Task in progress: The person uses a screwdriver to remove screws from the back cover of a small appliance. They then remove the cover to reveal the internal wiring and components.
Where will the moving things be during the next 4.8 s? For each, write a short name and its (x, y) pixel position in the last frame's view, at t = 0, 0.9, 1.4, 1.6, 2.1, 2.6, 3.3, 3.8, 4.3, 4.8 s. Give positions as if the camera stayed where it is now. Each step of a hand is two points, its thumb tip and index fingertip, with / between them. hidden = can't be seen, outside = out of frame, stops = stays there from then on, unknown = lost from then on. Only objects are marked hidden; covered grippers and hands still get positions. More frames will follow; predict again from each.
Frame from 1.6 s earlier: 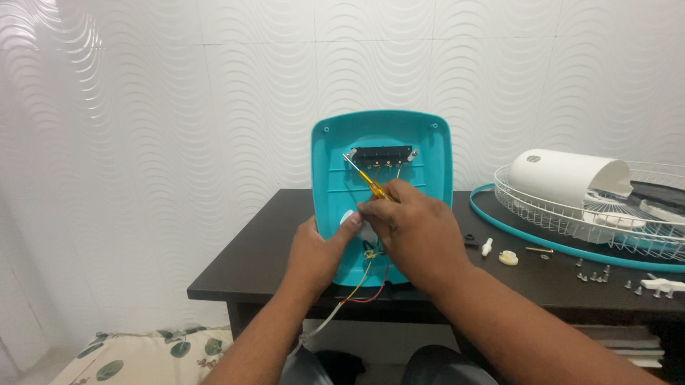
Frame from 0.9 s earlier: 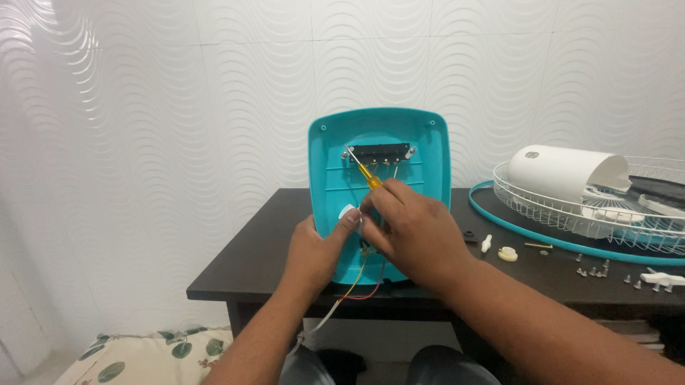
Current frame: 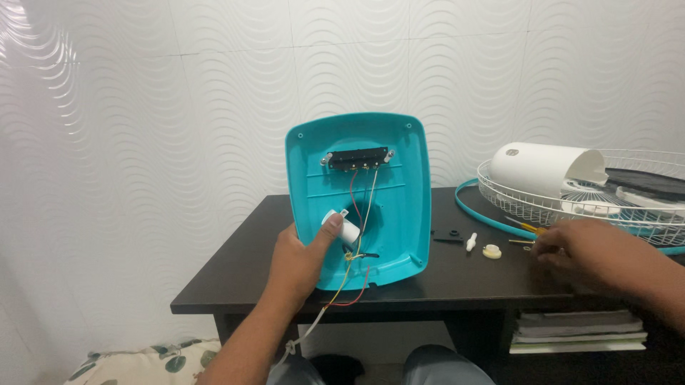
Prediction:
yellow-handled screwdriver: (534, 229) (435, 187) (355, 170) (353, 167) (346, 158) (342, 158) (336, 157) (335, 159) stops
white cylindrical capacitor: (341, 227) (335, 264) stops
right hand: (544, 263)/(539, 257) (437, 196)/(433, 182) (346, 176)/(352, 163) (347, 175)/(352, 163) (336, 169)/(342, 151) (320, 162)/(346, 169) (333, 161)/(348, 160) (327, 167)/(351, 176) (323, 163)/(345, 171) (314, 167)/(348, 174)

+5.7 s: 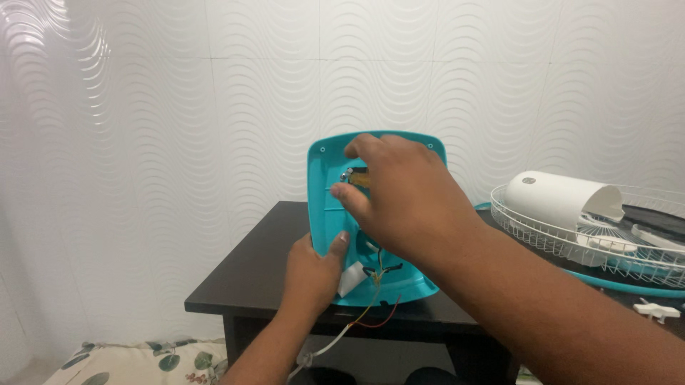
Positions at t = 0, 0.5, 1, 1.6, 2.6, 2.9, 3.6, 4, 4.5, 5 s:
yellow-handled screwdriver: (360, 179) (364, 185) (379, 168) (388, 176) (378, 185) (377, 183) (404, 177) (440, 219) (448, 220) (427, 234)
left hand: (345, 236)/(343, 246) (350, 199)/(341, 173) (353, 182)/(347, 171) (356, 178)/(352, 167) (354, 179)/(353, 170) (356, 178)/(360, 173) (354, 177)/(351, 171) (345, 175)/(340, 174) (340, 179)/(333, 182) (323, 199)/(325, 187)
right hand: (344, 188)/(359, 171) (354, 187)/(366, 182) (364, 179)/(368, 167) (371, 178)/(383, 179) (364, 187)/(375, 185) (362, 191)/(366, 180) (391, 179)/(394, 168) (419, 232)/(418, 203) (435, 216)/(443, 197) (413, 260)/(413, 232)

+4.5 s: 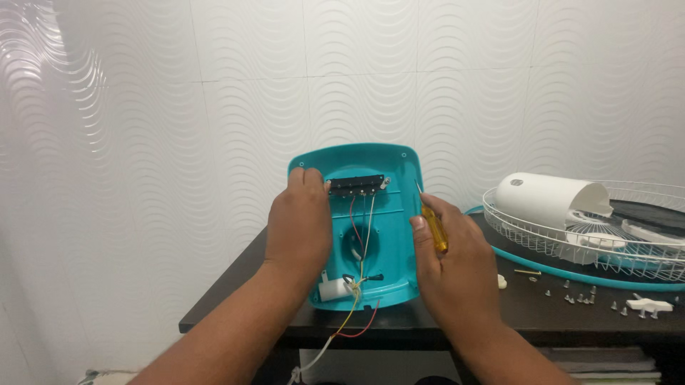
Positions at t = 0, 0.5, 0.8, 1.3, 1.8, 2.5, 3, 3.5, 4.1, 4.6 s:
yellow-handled screwdriver: (431, 220) (413, 235) (401, 258) (398, 269) stops
left hand: (326, 187)/(319, 190) (312, 207)/(314, 195) (319, 195)/(315, 186) (319, 184)/(312, 185) (310, 186)/(322, 177) (302, 197)/(309, 184) (312, 196)/(309, 187) (327, 187)/(312, 198) (309, 188)/(310, 183) (317, 190)/(317, 181)
right hand: (417, 218)/(426, 198) (400, 262)/(399, 234) (394, 288)/(391, 261) (392, 297)/(387, 270) (394, 299)/(388, 274) stops

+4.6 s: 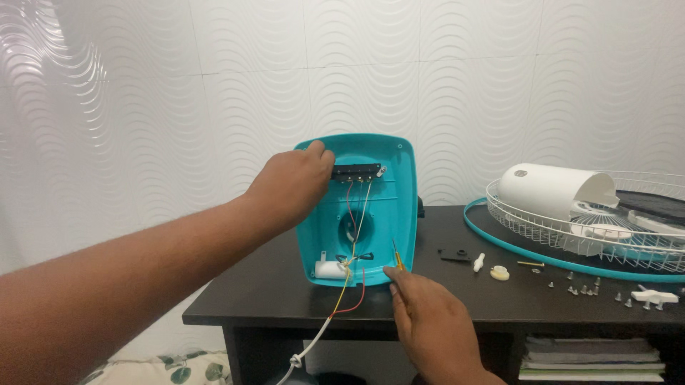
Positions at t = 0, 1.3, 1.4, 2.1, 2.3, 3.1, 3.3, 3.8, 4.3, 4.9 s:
yellow-handled screwdriver: (399, 263) (399, 263) (399, 263) (399, 263) (398, 263) (399, 264) (400, 266) (404, 262) (413, 275) (424, 297)
small silver screw: hidden hidden hidden (324, 172) (327, 170) hidden hidden hidden hidden (432, 272)
left hand: (316, 184)/(315, 175) (315, 170)/(315, 188) (310, 168)/(319, 183) (319, 170)/(322, 179) (319, 174)/(319, 174) (312, 188)/(311, 183) (323, 183)/(313, 189) (351, 221)/(352, 236) (394, 256)/(406, 265) (428, 265)/(440, 280)
right hand: (393, 292)/(389, 270) (394, 292)/(389, 271) (394, 293)/(389, 270) (394, 291)/(389, 270) (393, 291)/(388, 269) (395, 292)/(389, 270) (395, 292)/(389, 271) (396, 287)/(394, 267) (407, 280)/(419, 268) (436, 280)/(429, 262)

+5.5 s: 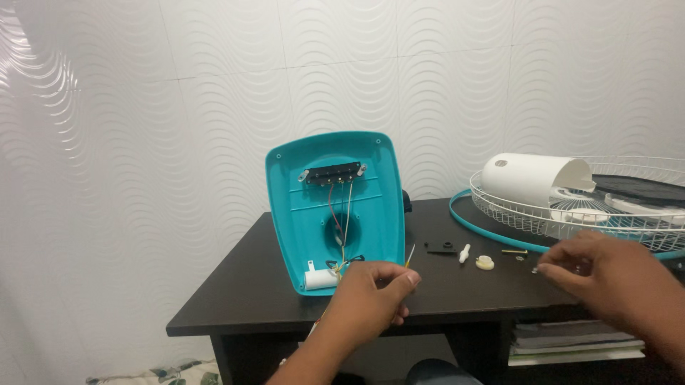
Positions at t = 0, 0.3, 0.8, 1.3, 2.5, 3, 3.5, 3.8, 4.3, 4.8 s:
yellow-handled screwdriver: (407, 267) (403, 275) (403, 274) (402, 274) (392, 203) (397, 183) (395, 183) (394, 186) (403, 182) (382, 180)
small silver screw: (536, 269) (568, 289) hidden hidden hidden hidden hidden hidden hidden hidden
left hand: (417, 276)/(415, 284) (409, 283)/(411, 294) (411, 284)/(413, 294) (410, 283)/(412, 294) (364, 179)/(353, 152) (362, 186)/(363, 171) stops
right hand: (543, 276)/(551, 278) (577, 292)/(588, 297) (585, 289)/(593, 285) (585, 284)/(590, 284) (394, 200)/(395, 210) (401, 174)/(400, 193) (400, 175)/(407, 219) (395, 182)/(401, 209) (383, 177)/(396, 178) (387, 192)/(387, 184)

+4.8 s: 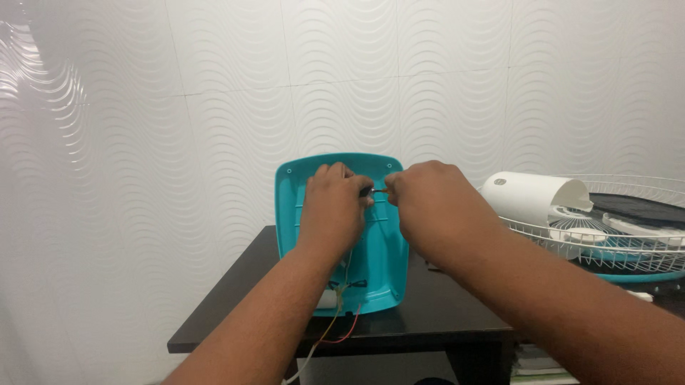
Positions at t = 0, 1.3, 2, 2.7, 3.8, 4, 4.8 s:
yellow-handled screwdriver: (387, 191) (386, 188) (403, 187) (403, 187) (400, 191) stops
right hand: (392, 203)/(393, 196) (385, 194)/(388, 184) (390, 196)/(397, 185) (387, 193)/(402, 188) (389, 199)/(397, 184) (388, 194)/(410, 200) (389, 197)/(399, 193)

